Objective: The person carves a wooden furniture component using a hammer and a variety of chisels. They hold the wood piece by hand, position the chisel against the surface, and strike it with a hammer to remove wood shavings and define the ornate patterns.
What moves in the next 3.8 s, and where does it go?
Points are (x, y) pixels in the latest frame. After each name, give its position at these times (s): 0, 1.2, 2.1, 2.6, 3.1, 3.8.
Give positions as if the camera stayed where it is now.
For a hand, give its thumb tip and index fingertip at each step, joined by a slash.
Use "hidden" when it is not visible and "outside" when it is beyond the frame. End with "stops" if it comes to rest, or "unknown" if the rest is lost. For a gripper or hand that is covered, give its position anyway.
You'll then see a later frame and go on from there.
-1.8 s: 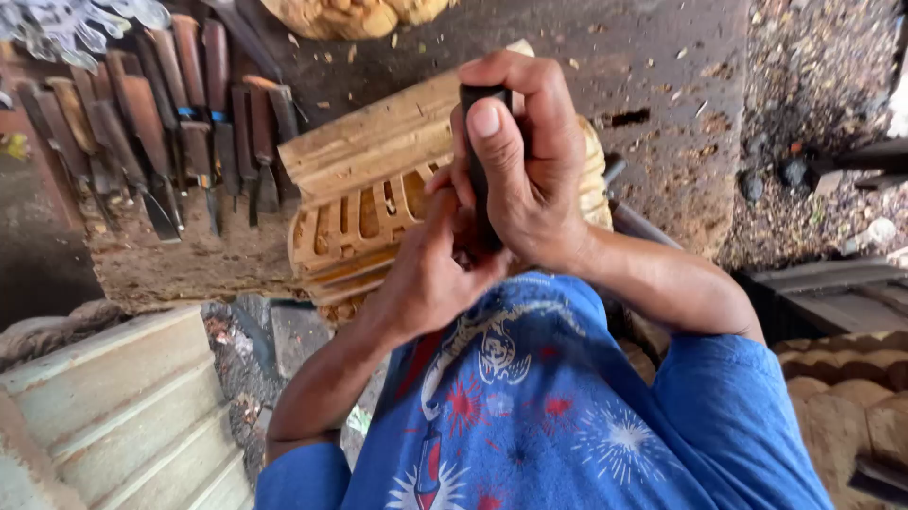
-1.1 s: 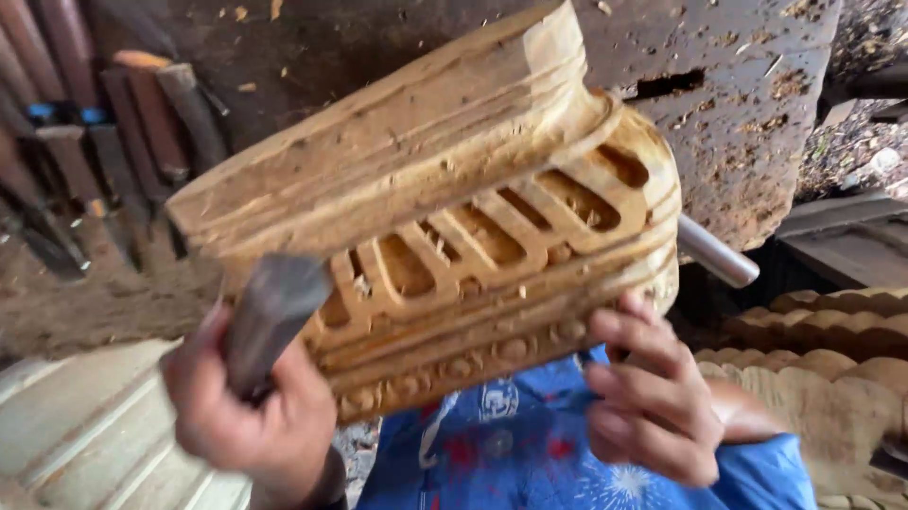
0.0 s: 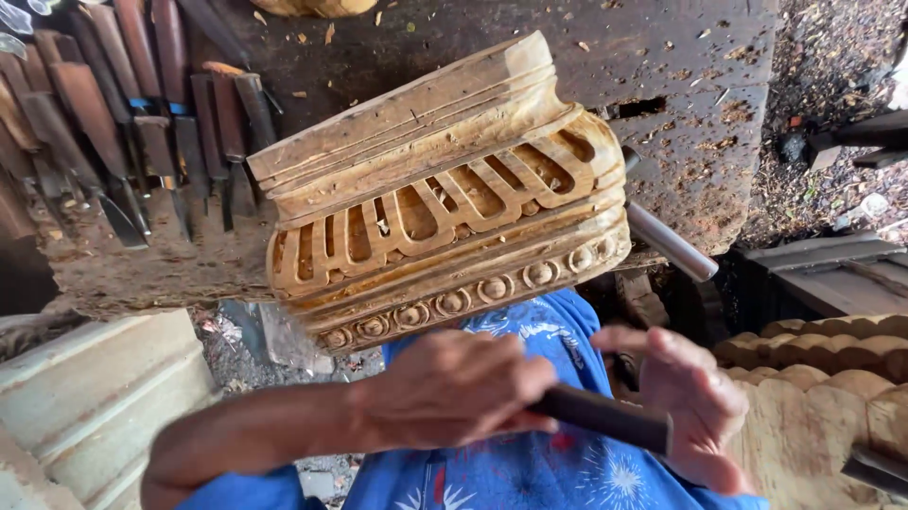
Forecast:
narrow chisel with dark handle: (567, 405) (587, 429) (605, 434) (585, 431) (308, 211) (544, 420)
left hand: (548, 430)/(544, 373) (581, 482)/(576, 406) (586, 482)/(582, 407) (577, 490)/(578, 413) (342, 250)/(305, 199) (542, 438)/(542, 400)
right hand: (751, 491)/(710, 375) outside/(570, 447) outside/(589, 441) outside/(567, 444) (491, 410)/(504, 345) outside/(603, 419)

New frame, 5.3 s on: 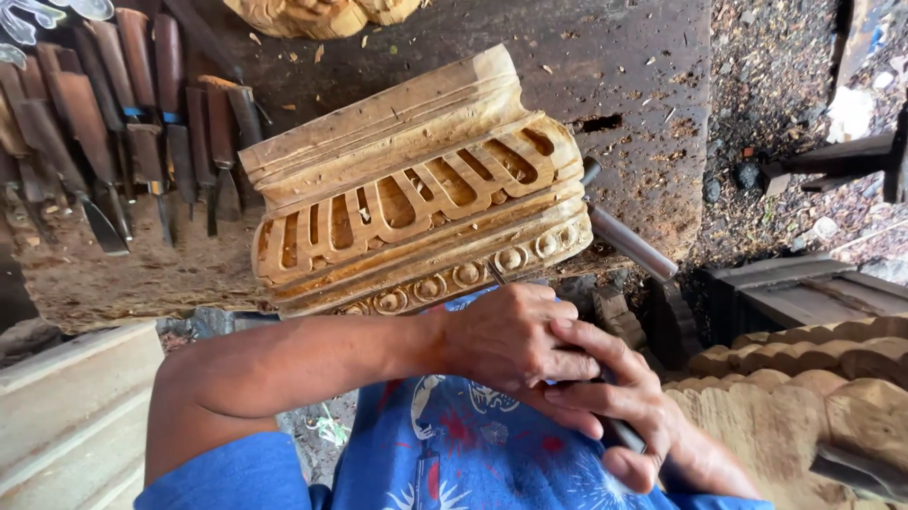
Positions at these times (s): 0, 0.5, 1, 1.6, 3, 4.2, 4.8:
narrow chisel with dark handle: (582, 382) (562, 393) (555, 392) (540, 395) (545, 419) (567, 379) (574, 424)
left hand: (584, 440)/(567, 372) (562, 457)/(550, 389) (555, 453)/(536, 382) (553, 449)/(535, 386) (564, 443)/(544, 425) (598, 430)/(552, 377) (592, 445)/(564, 409)
right hand: (610, 450)/(561, 391) (584, 482)/(548, 414) (573, 484)/(542, 408) (542, 489)/(528, 401) (576, 479)/(534, 407) (598, 459)/(566, 389) (594, 480)/(563, 375)

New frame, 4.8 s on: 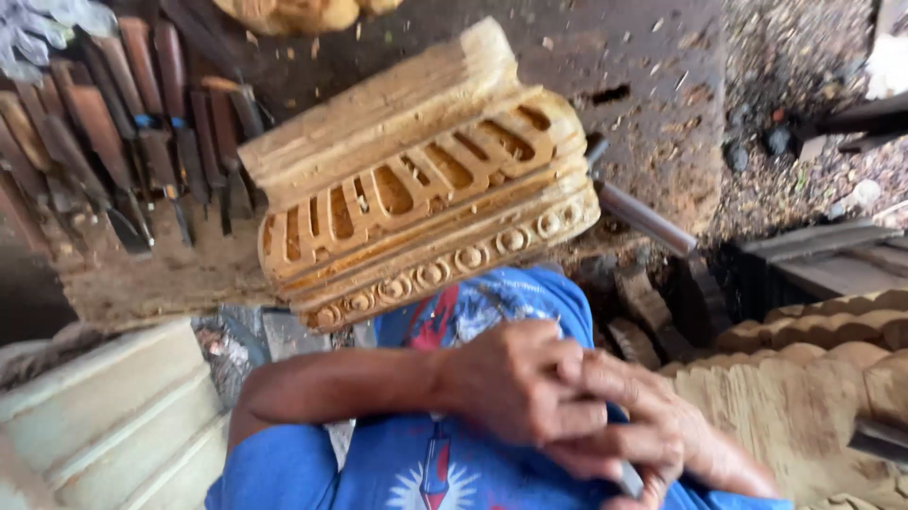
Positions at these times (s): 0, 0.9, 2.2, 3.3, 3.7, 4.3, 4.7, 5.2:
narrow chisel with dark handle: (582, 425) (542, 389) (580, 370) (564, 369) (559, 377) (549, 379) (548, 383) (332, 289)
left hand: (599, 446)/(569, 411) (570, 416)/(531, 386) (613, 400)/(573, 361) (601, 417)/(563, 375) (592, 414)/(546, 378) (576, 416)/(539, 378) (588, 411)/(542, 382) (374, 295)/(357, 254)
right hand: (607, 480)/(570, 375) (550, 469)/(537, 387) (615, 458)/(571, 381) (590, 467)/(565, 408) (580, 460)/(555, 388) (569, 472)/(544, 390) (555, 463)/(571, 376) (513, 269)/(533, 197)

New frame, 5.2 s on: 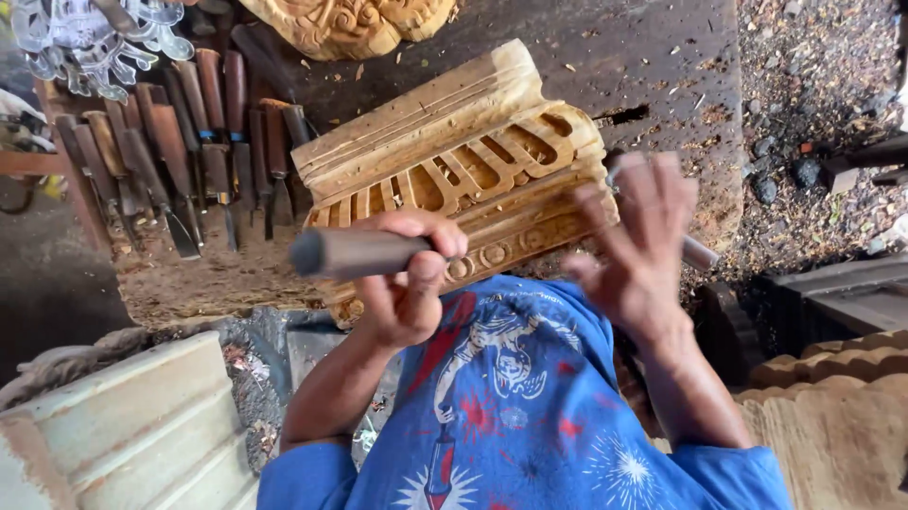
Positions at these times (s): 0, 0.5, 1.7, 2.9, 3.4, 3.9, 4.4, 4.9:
narrow chisel with dark handle: (390, 254) (350, 205) (443, 127) (427, 151) (418, 149) (427, 179) (294, 185) (289, 211)
left hand: (428, 260)/(414, 223) (376, 232)/(347, 164) (486, 216)/(447, 148) (483, 220)/(452, 177) (485, 225)/(457, 185) (505, 239)/(468, 187) (319, 178)/(293, 170) (316, 218)/(291, 209)
right hand: (555, 255)/(578, 183) (512, 261)/(515, 202) (373, 72)/(372, 41) (362, 91)/(356, 57) (362, 111)/(350, 75) (378, 158)/(360, 128) (660, 225)/(665, 156) (637, 176)/(612, 121)

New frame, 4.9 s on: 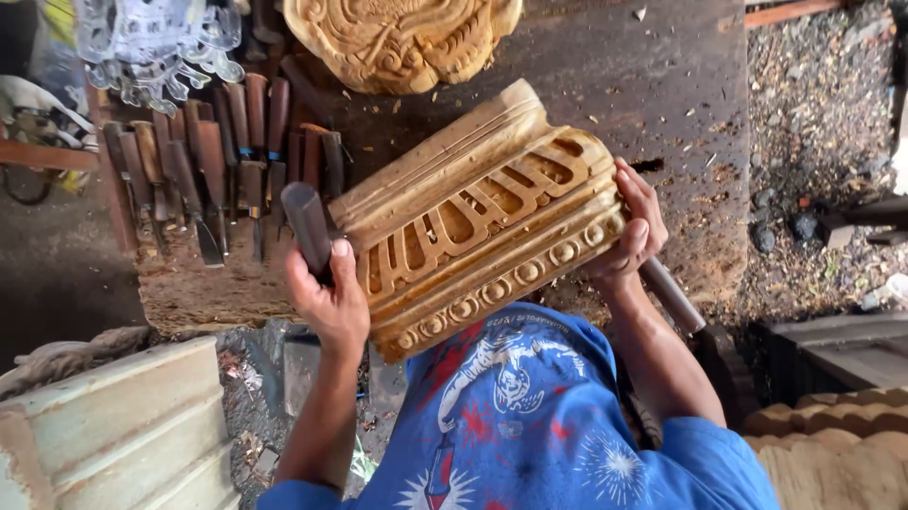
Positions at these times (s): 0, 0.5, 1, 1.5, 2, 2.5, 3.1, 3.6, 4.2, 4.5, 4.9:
narrow chisel with dark handle: (312, 238) (463, 327) (597, 407) (602, 417) (598, 419) (592, 424) (459, 281) (308, 284) (539, 345) (629, 427) (614, 424)
left hand: (338, 246)/(314, 236) (474, 355)/(465, 321) (605, 468)/(590, 405) (613, 491)/(586, 411) (605, 490)/(579, 410) (603, 495)/(576, 414) (494, 320)/(490, 278) (383, 276)/(372, 259) (521, 376)/(525, 328) (627, 442)/(652, 421) (618, 488)/(603, 414)
right hand: (644, 218)/(619, 167) (610, 430)/(553, 359) (646, 505)/(599, 430) outside/(598, 439) outside/(587, 438) outside/(589, 441) (670, 439)/(656, 341) (511, 370)/(523, 325) (743, 432)/(658, 327) outside/(642, 458) outside/(604, 435)

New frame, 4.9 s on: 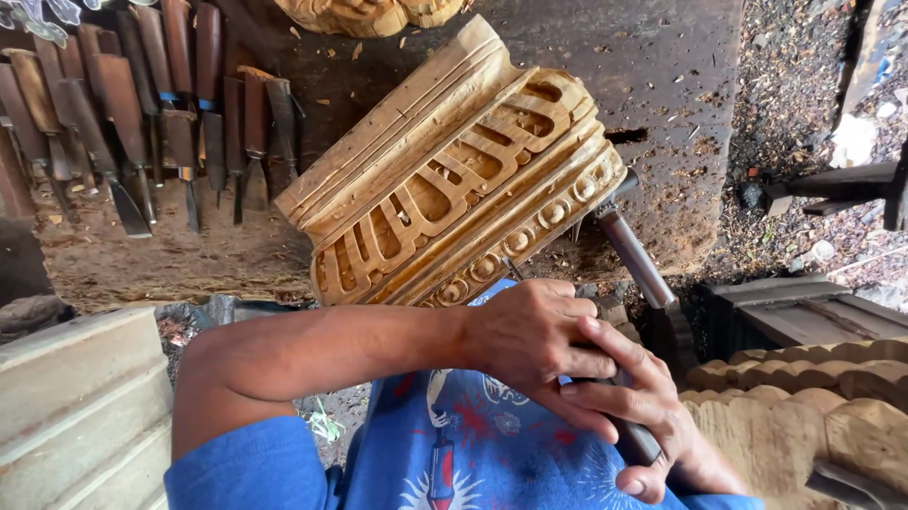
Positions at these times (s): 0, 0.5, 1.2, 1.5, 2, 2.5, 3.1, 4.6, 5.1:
narrow chisel with dark handle: (593, 380) (592, 368) (591, 378) (586, 377) (585, 374) (585, 381) (597, 383) (408, 258) (581, 359)
left hand: (597, 442)/(584, 370) (603, 429)/(580, 362) (603, 434)/(570, 365) (608, 436)/(571, 365) (607, 434)/(562, 364) (608, 417)/(589, 376) (611, 432)/(584, 366) (431, 286)/(412, 226) (602, 416)/(563, 359)
right hand: (632, 481)/(580, 391) (637, 464)/(582, 392) (619, 467)/(574, 383) (638, 463)/(582, 384) (628, 464)/(577, 384) (622, 451)/(583, 380) (644, 469)/(591, 402) (535, 408)/(483, 339) (607, 451)/(565, 381)

